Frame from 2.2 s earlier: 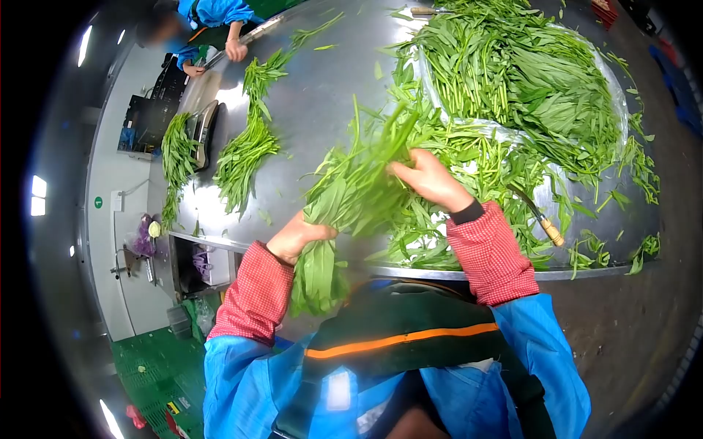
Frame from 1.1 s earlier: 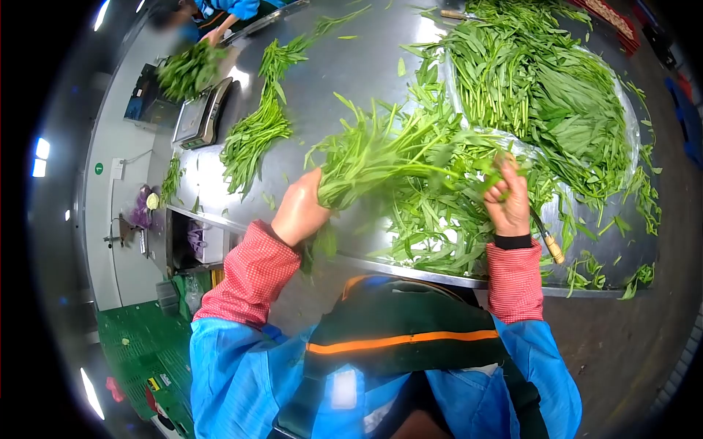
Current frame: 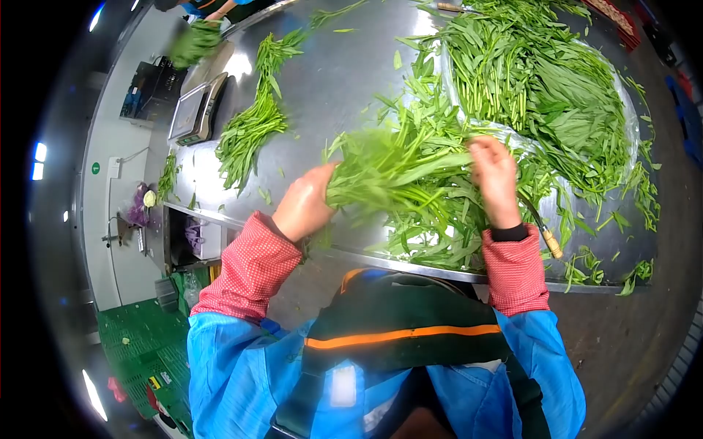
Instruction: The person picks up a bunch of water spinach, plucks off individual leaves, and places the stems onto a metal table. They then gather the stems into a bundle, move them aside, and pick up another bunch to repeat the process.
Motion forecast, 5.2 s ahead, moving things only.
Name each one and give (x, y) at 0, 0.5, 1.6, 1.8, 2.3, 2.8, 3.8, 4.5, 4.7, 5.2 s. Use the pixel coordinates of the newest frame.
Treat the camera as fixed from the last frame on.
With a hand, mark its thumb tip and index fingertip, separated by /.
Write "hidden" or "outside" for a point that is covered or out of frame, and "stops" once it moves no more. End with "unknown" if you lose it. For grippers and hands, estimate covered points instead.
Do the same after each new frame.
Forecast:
bunch of water spinach: (376, 176) (364, 160) (354, 161) (366, 158) (367, 165) (371, 164) (356, 173) (355, 172) (354, 173) (347, 168)
left hand: (341, 193)/(345, 164) (348, 183)/(348, 156) (331, 189)/(330, 160) (342, 187)/(340, 157) (322, 198)/(332, 163) (328, 183)/(344, 158) (324, 185)/(340, 164) (315, 184)/(328, 162) (317, 185)/(331, 163) (297, 186)/(311, 161)
right hand: (474, 149)/(471, 145) (387, 168)/(406, 163) (451, 205)/(453, 195) (410, 183)/(414, 170) (491, 166)/(489, 163) (392, 178)/(397, 181) (382, 167)/(390, 162) (407, 167)/(413, 161) (393, 176)/(402, 171) (421, 173)/(425, 171)

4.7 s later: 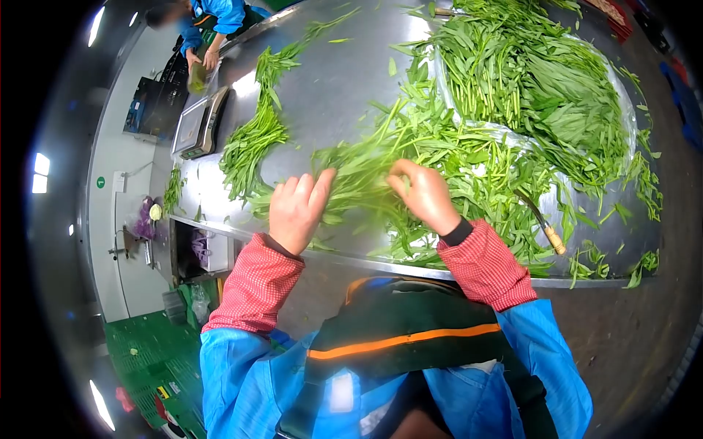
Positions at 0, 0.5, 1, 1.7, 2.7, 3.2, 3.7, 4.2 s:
bunch of water spinach: (351, 178) (345, 174) (354, 178) (356, 176) (363, 195) (362, 176) (359, 180) (365, 182)
left hand: (317, 191)/(329, 170) (297, 193)/(310, 168) (311, 203)/(314, 173) (313, 206)/(313, 175) (326, 219)/(322, 188) (317, 203)/(328, 172) (319, 198)/(337, 175) (305, 201)/(323, 175)
right hand: (391, 180)/(399, 175) (417, 175)/(421, 173) (464, 139)/(459, 140) (483, 133)/(476, 135) (472, 127)/(474, 131) (397, 168)/(404, 165) (389, 177)/(397, 164) (421, 149)/(430, 138)

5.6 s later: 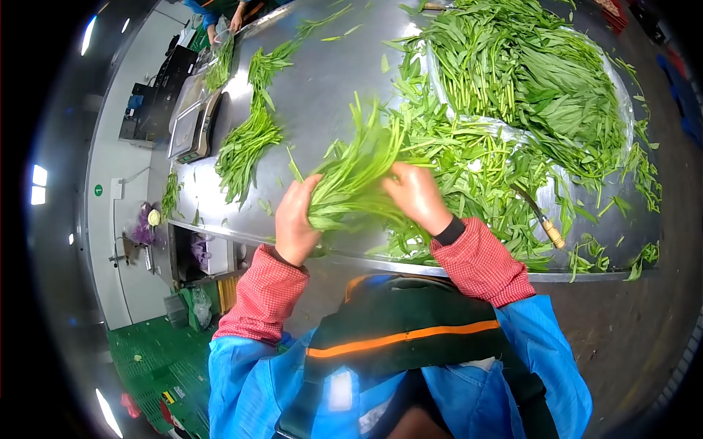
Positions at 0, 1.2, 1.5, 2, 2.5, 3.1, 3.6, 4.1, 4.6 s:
bunch of water spinach: (351, 178) (357, 192) (364, 185) (351, 184) (339, 182) (343, 182) (351, 188) (318, 200) (323, 204)
left hand: (323, 207)/(317, 176) (330, 207)/(359, 190) (322, 197)/(341, 175) (310, 200)/(312, 166) (307, 204)/(294, 176) (316, 207)/(301, 178) (325, 209)/(314, 182) (316, 225)/(322, 214) (318, 230)/(332, 229)
right hand: (384, 180)/(391, 174) (390, 170)/(395, 156) (423, 145)/(418, 136) (411, 160)/(415, 147) (444, 164)/(451, 149) (443, 140)/(443, 136) (404, 168)/(404, 169) (437, 171)/(435, 168) (371, 183)/(374, 182)

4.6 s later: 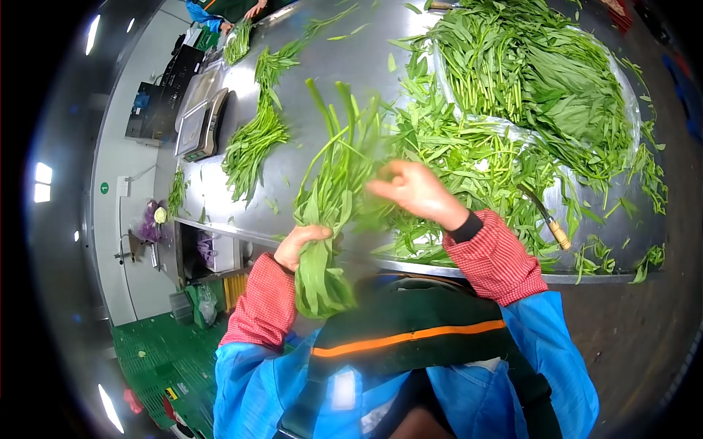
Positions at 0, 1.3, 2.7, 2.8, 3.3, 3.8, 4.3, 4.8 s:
bunch of water spinach: (330, 203) (317, 188) (421, 201) (419, 210) (411, 196) (391, 187) (422, 147) (411, 173)
left hand: (325, 229)/(338, 228) (307, 226)/(329, 218) (401, 266)/(404, 207) (404, 263)/(401, 203) (396, 221)/(388, 169) (429, 222)/(419, 186) (385, 202)/(349, 136) (407, 197)/(407, 168)
right hand: (378, 183)/(381, 181) (399, 227)/(388, 200) (466, 155)/(427, 133) (465, 149)/(433, 129) (448, 150)/(437, 133) (393, 195)/(388, 136) (423, 125)/(428, 66) (443, 124)/(423, 111)

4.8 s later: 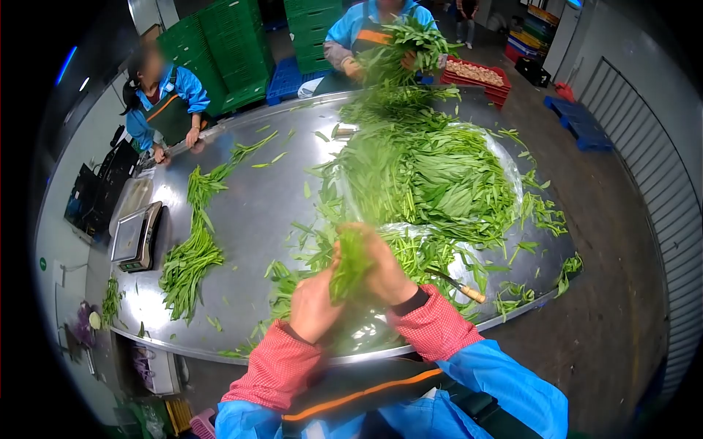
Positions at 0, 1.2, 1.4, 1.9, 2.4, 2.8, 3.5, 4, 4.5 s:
bunch of water spinach: (343, 274) (301, 298) (304, 299) (304, 278) (317, 276) (319, 276) (330, 267) (334, 263) (350, 275)
left hand: (341, 294)/(338, 272) (325, 308)/(327, 306) (321, 311)/(324, 308) (305, 294)/(298, 278) (323, 295)/(316, 277) (334, 290)/(328, 272) (336, 287)/(327, 268) (347, 291)/(338, 272) (370, 314)/(349, 276)
right hand: (360, 236)/(346, 229) (352, 298)/(352, 288) (360, 284)/(359, 281) (392, 273)/(385, 255) (337, 288)/(338, 282) (335, 276)/(337, 270) (350, 279)/(352, 280) (342, 280)/(361, 233) (350, 262)/(354, 229)

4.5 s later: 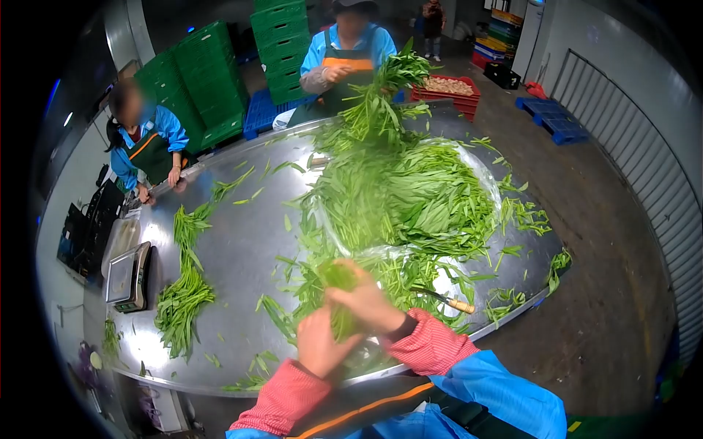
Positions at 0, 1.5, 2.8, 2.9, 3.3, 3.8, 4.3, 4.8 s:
bunch of water spinach: (332, 302) (319, 314) (333, 307) (334, 308) (311, 317) (309, 329) (300, 329) (295, 329)
left hand: (357, 337)/(332, 303) (306, 341)/(340, 342) (339, 361)/(347, 355) (339, 363)/(342, 352) (324, 368)/(328, 359) (327, 378)/(332, 373) (318, 376)/(322, 365) (314, 376)/(319, 370)
right hand: (329, 291)/(330, 259) (342, 358)/(345, 343) (334, 349)/(338, 334) (332, 351)/(336, 336) (325, 354)/(329, 344) (340, 359)/(339, 364) (336, 356)/(330, 361) (327, 362)/(327, 361)

